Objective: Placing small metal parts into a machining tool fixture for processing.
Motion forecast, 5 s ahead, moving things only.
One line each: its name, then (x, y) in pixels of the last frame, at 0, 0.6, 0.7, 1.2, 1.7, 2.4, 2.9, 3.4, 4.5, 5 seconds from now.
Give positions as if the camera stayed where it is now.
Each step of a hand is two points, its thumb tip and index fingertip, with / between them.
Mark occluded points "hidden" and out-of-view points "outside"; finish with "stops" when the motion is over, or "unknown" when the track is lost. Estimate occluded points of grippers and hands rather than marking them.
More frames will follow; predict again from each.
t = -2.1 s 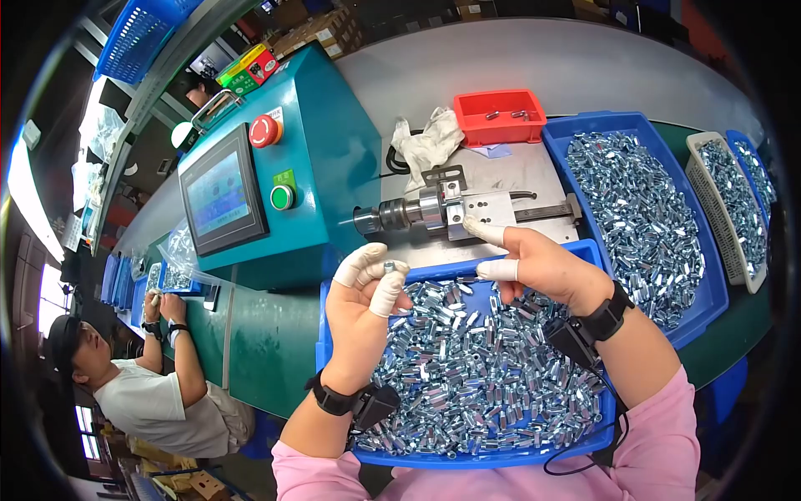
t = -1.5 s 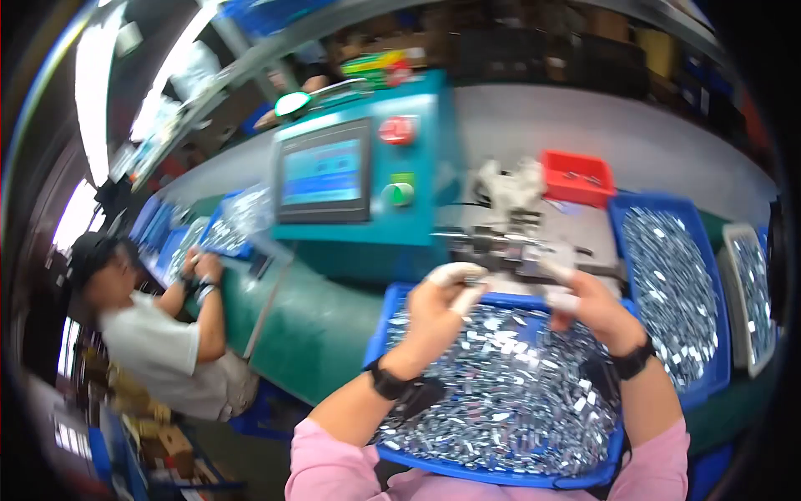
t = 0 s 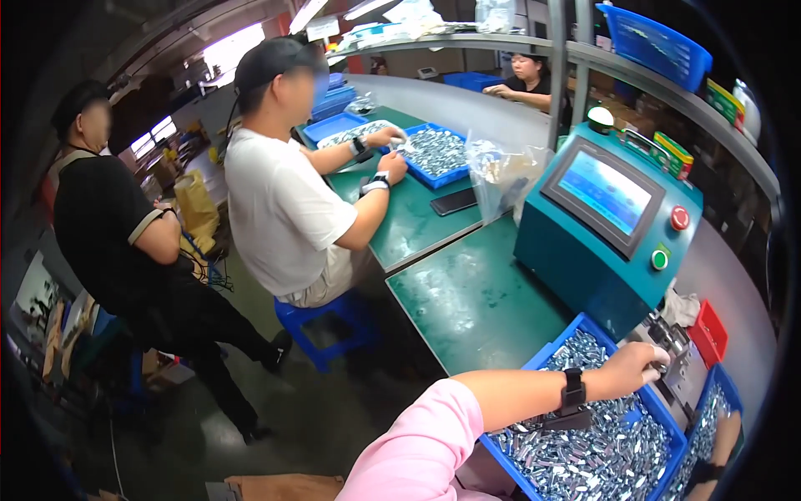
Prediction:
sliding metal fixture block: hidden (678, 378) (681, 382) (680, 379) (682, 382) (679, 379) (676, 372) (675, 371) (681, 370) (696, 380)
left hand: (654, 374)/(664, 362) (662, 368)/(678, 355) (671, 362)/(684, 351) (673, 353)/(678, 347) (682, 358)/(686, 350) (676, 361)/(680, 358) (618, 403)/(624, 393) (628, 407)/(634, 400) (657, 379)/(659, 373) (661, 380)/(664, 374)

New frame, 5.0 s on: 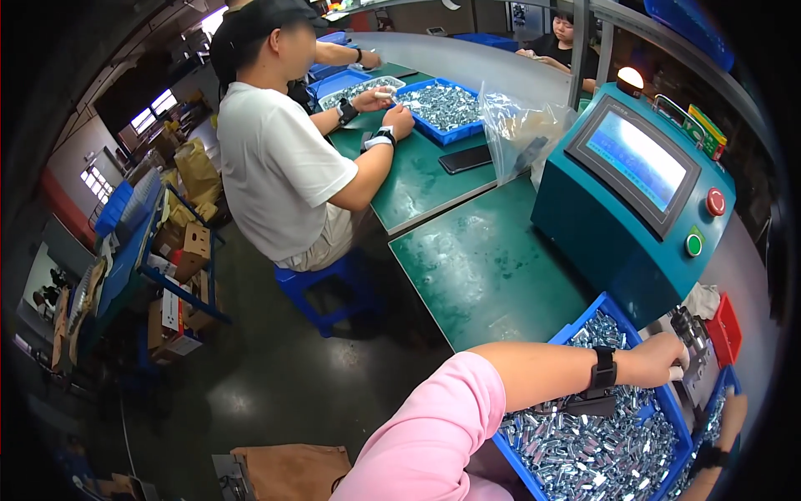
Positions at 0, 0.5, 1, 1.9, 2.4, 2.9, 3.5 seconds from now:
sliding metal fixture block: (702, 372) (694, 368) (686, 374) (688, 374) (689, 375) (690, 366) (689, 363)
small silver metal part: hidden hidden hidden hidden hidden (631, 396) (646, 383)
left hand: (674, 374)/(677, 367) (665, 367)/(670, 362) (685, 364)/(692, 359) (688, 350)/(692, 346) (685, 366)/(689, 357) (628, 402)/(626, 390) (643, 395)/(643, 381)
right hand: (731, 386)/(732, 398) (717, 368)/(709, 383) (705, 371)/(701, 377) (703, 373)/(698, 375) (700, 372)/(695, 375) (680, 382)/(674, 371) (678, 383)/(674, 367)

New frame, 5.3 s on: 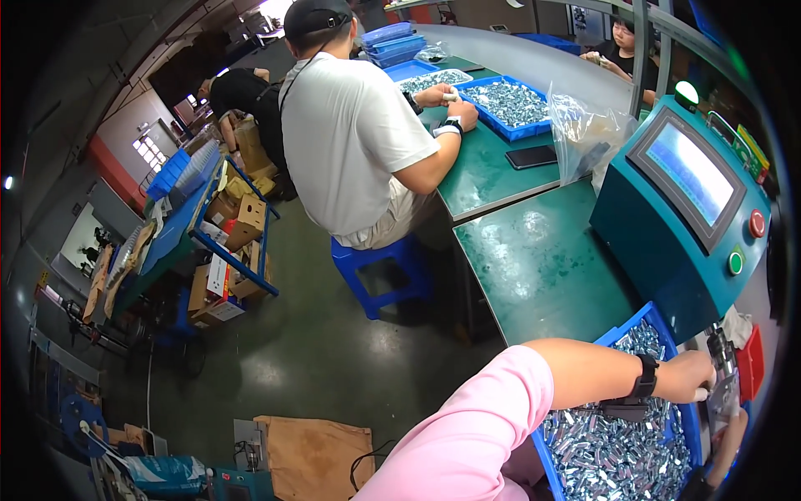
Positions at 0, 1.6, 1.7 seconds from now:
left hand: (701, 395)/(702, 391) (661, 402)/(665, 393) (658, 404)/(662, 395)

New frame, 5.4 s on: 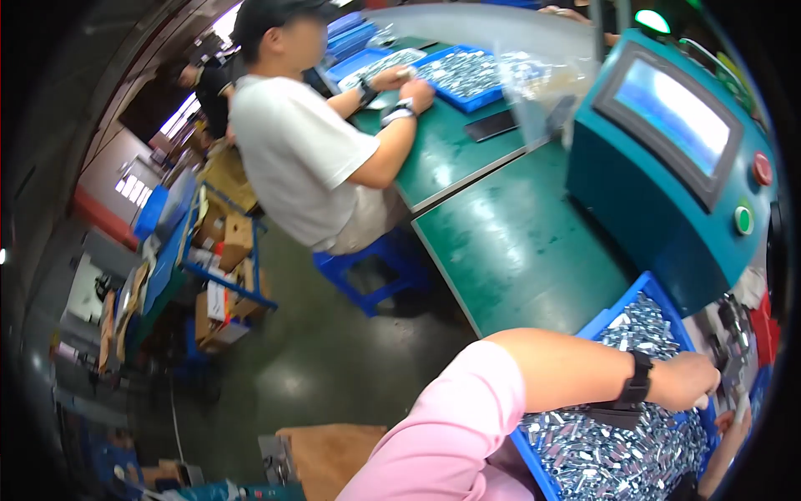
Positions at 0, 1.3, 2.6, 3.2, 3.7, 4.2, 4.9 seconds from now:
small silver metal part: hidden (686, 394) hidden hidden hidden (705, 394) (737, 348)
left hand: (698, 407)/(697, 396) (685, 398)/(686, 386) (692, 401)/(691, 390) (692, 401)/(693, 390) (693, 407)/(693, 396) (700, 398)/(711, 389) (733, 344)/(739, 335)
right hand: (740, 409)/(739, 399) (722, 399)/(719, 390) (734, 393)/(737, 380) (736, 396)/(740, 382) (732, 404)/(734, 391) (720, 391)/(718, 380) (721, 384)/(722, 372)

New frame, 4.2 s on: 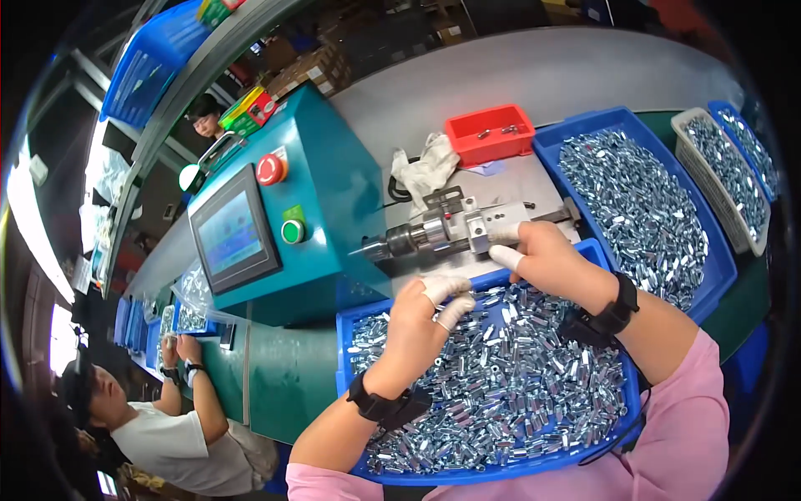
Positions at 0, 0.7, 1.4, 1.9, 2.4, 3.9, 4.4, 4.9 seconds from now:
sliding metal fixture block: (496, 224) (502, 225) (488, 234) (472, 237) stops
small silver metal part: (468, 293) (468, 214) hidden hidden hidden hidden hidden hidden
left hand: (469, 300)/(467, 283) (459, 221)/(455, 209) (486, 319)/(482, 312) (491, 309)/(486, 302) (487, 308)/(486, 298) (500, 319)/(501, 304) stops
right hand: (495, 254)/(492, 246) (485, 254)/(482, 241) (512, 243)/(505, 237) (537, 220)/(530, 212) (534, 221)/(524, 212) stops

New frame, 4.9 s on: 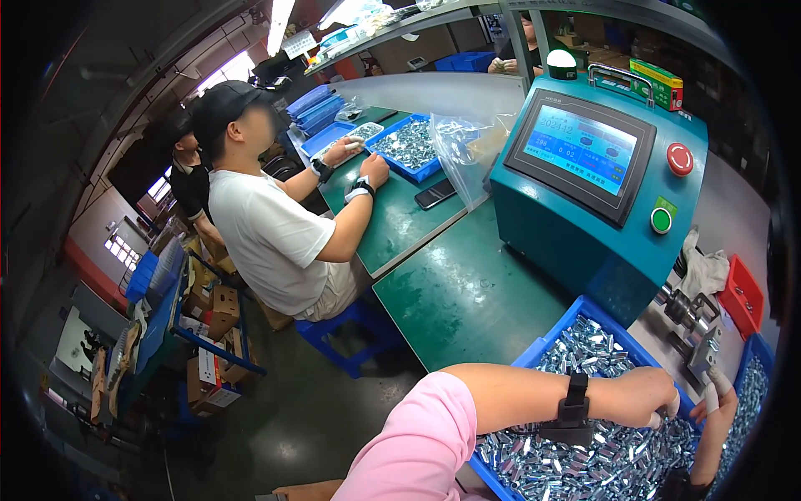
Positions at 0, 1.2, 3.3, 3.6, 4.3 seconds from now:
left hand: (654, 425)/(663, 417) (653, 426)/(662, 418) (656, 423)/(669, 414) (639, 416)/(652, 407) (648, 434)/(660, 425)

